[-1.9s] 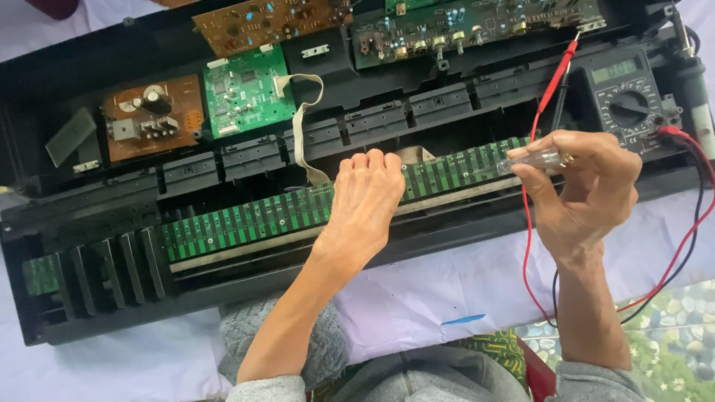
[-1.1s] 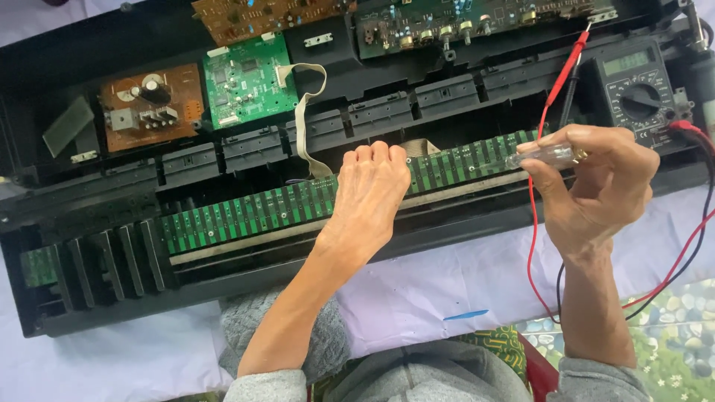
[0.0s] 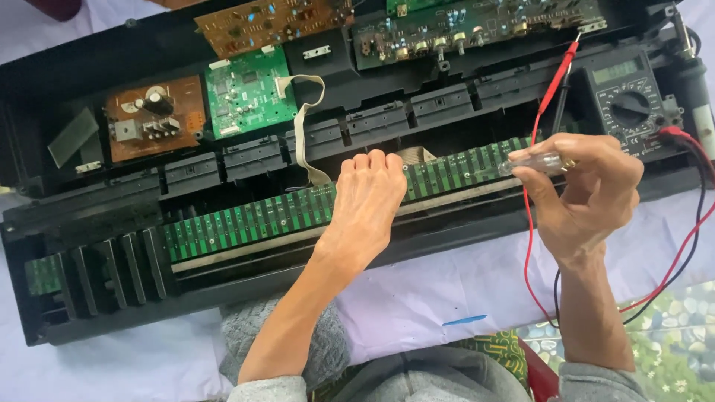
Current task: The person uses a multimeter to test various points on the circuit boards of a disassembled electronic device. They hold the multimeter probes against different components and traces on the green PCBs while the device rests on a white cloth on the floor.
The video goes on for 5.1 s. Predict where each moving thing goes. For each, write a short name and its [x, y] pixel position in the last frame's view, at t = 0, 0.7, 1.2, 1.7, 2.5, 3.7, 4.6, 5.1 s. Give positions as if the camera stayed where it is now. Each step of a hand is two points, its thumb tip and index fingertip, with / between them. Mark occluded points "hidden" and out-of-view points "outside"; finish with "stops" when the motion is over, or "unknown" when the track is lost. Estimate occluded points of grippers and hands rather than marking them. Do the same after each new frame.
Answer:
right hand: [519, 164]/[568, 151] [520, 163]/[568, 153] [520, 167]/[567, 158] [518, 167]/[565, 158] [524, 166]/[574, 158] [522, 164]/[580, 160] [529, 159]/[585, 155] [527, 164]/[580, 154]

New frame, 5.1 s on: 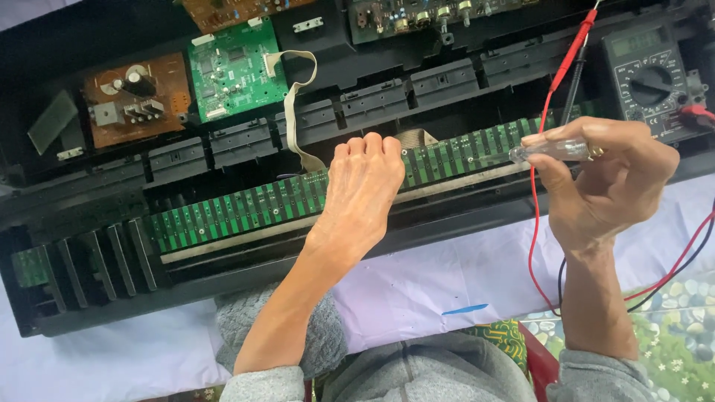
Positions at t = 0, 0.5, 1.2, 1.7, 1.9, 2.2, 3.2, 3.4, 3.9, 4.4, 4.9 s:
clear-handled screwdriver: [536, 152] [539, 152] [534, 151] [541, 149] [552, 151] [545, 149] [527, 144] [528, 145] [525, 144] [531, 147] [530, 140]
right hand: [537, 148]/[597, 137] [537, 149]/[599, 141] [533, 148]/[590, 142] [537, 139]/[603, 130] [548, 139]/[626, 133] [548, 142]/[617, 134] [522, 135]/[590, 130] [523, 137]/[590, 132] [520, 145]/[581, 126] [530, 129]/[590, 124] [540, 121]/[569, 108]

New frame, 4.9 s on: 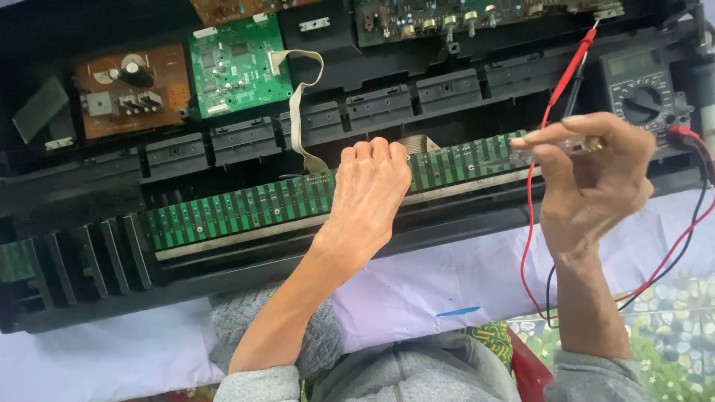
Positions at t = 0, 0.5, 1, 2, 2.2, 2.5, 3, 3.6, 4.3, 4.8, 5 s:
clear-handled screwdriver: [534, 154] [516, 164] [520, 156] hidden hidden hidden [517, 163] stops
right hand: [545, 136]/[573, 126] [570, 143]/[547, 146] [591, 120]/[593, 132] [556, 144]/[527, 141] [557, 137]/[519, 134] [583, 132]/[552, 122] [559, 120]/[545, 144] [526, 131]/[520, 141] [524, 144]/[514, 127] [509, 153]/[579, 144] [509, 154]/[566, 150]

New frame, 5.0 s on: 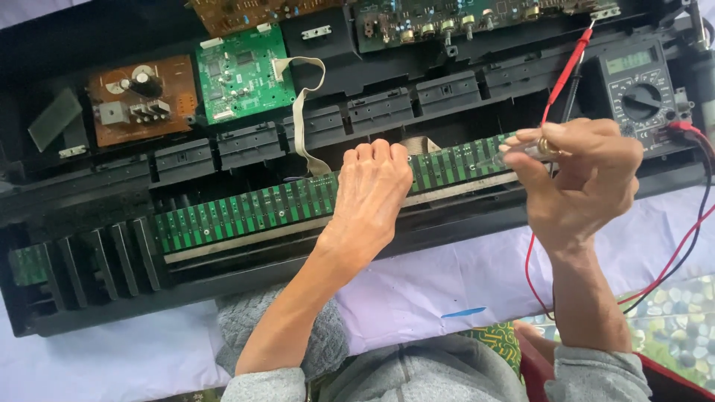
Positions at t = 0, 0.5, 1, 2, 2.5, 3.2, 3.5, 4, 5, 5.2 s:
clear-handled screwdriver: [515, 154] [520, 155] [516, 150] [522, 147] [530, 143] [522, 148] [525, 146] [525, 146] [533, 138] [554, 135]
left hand: [361, 204]/[389, 179] [363, 205]/[390, 178] [364, 206]/[390, 175] [361, 205]/[389, 177] [362, 206]/[389, 177] [363, 205]/[389, 177] [362, 205]/[390, 177] [361, 205]/[390, 175] [372, 206]/[394, 174] [385, 206]/[400, 181]
right hand: [509, 151]/[564, 144] [505, 154]/[561, 137] [518, 152]/[556, 129] [516, 151]/[567, 129] [523, 140]/[586, 125] [516, 149]/[577, 134] [508, 148]/[579, 128] [512, 145]/[583, 129] [527, 149]/[581, 125] [547, 134]/[559, 131]

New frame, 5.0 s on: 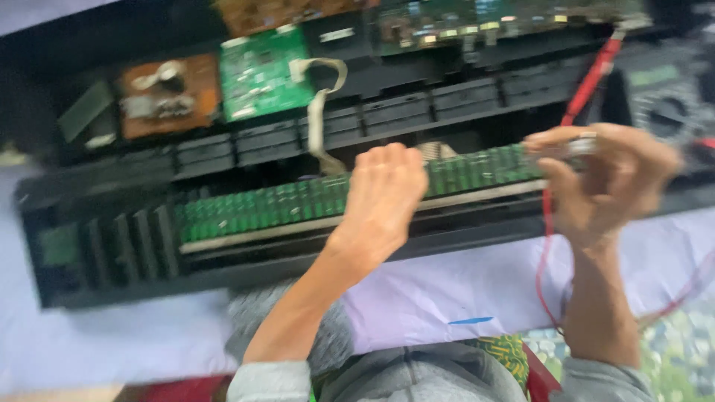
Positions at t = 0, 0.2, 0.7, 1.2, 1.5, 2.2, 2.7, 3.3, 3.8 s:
clear-handled screwdriver: [550, 150] [574, 147] [566, 151] [556, 156] [546, 161] [549, 166] stops
left hand: [384, 209]/[407, 178] [396, 209]/[413, 186] [403, 195]/[413, 166] [400, 204]/[415, 170] [384, 211]/[405, 181] stops
right hand: [544, 161]/[600, 140] [566, 146]/[579, 143] unknown

